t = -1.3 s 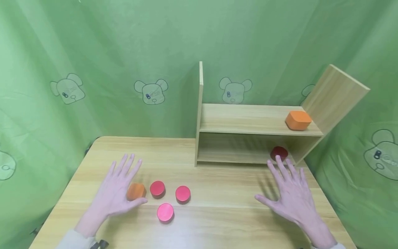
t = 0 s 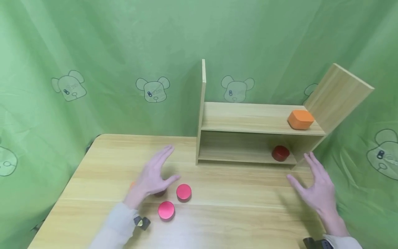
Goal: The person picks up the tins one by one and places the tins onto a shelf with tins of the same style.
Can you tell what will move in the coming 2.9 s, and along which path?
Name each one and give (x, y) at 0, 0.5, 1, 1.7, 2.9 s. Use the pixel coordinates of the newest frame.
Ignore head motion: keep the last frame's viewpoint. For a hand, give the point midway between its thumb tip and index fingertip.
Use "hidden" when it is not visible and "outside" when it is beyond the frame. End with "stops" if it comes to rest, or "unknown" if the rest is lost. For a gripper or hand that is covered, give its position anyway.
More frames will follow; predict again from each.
left hand: (187, 161) (197, 151) (205, 140) (207, 134) (209, 135)
right hand: (305, 164) (321, 154) (324, 144) (325, 140) (325, 141)

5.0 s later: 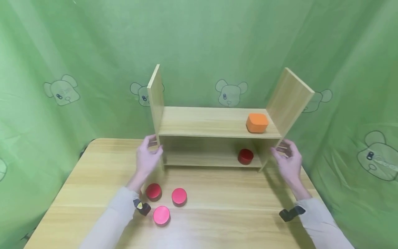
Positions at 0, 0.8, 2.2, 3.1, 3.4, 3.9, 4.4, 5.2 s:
wooden two-tier shelf: (220, 134) (207, 135) (201, 135) stops
orange square tin: (132, 195) (132, 195) (132, 195) (132, 195) (132, 195) (132, 195) (132, 196) (135, 185)
left hand: (170, 141) (158, 142) (151, 147) (149, 177) (149, 185) (146, 193) (145, 193) (147, 184)
right hand: (283, 144) (272, 145) (266, 144) stops

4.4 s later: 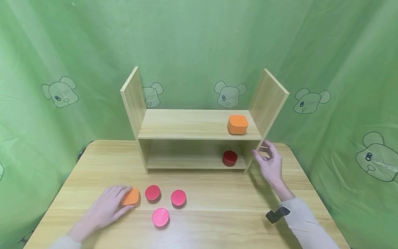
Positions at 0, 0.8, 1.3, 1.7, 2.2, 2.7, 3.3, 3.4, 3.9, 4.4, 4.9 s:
orange square tin: (131, 198) (134, 187) (145, 182) (162, 175) (180, 166) (192, 156) (205, 142) (206, 139) (212, 130) (218, 127) (217, 127)
left hand: (144, 195) (146, 186) (159, 180) (175, 174) (192, 166) (203, 155) (216, 142) (218, 140) (224, 130) (229, 125) (228, 124)

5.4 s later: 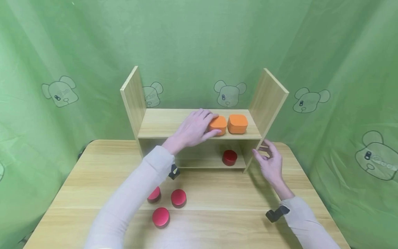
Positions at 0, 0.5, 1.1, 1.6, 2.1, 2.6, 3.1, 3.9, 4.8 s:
left hand: (229, 123) (225, 122) (212, 131) (204, 146) (200, 163) (197, 181) (196, 194) (192, 197) (193, 197)

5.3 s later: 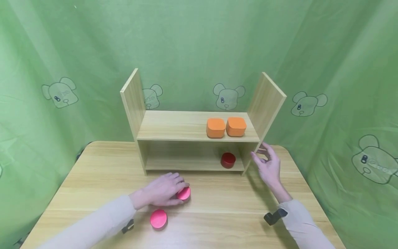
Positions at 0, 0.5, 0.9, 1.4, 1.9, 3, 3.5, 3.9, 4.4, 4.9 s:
red round tin: (183, 194) (188, 181) (193, 174) (201, 169) (208, 165) (212, 162) stops
left hand: (196, 192) (201, 179) (206, 173) (213, 168) (220, 164) (224, 160) (224, 160) (221, 160) (217, 161) (208, 166)

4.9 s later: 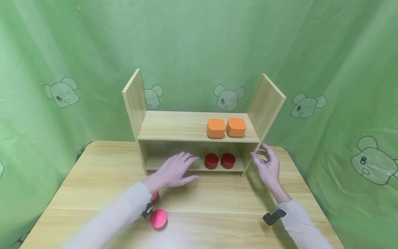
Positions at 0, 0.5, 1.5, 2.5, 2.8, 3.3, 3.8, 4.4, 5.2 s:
red round tin: (154, 197) (154, 197) (154, 197) (151, 195) (151, 195) (151, 192) (154, 186) (163, 180) (181, 169)
left hand: (209, 167) (197, 171) (171, 184) (165, 193) (165, 193) (165, 191) (168, 185) (176, 179) (194, 166)

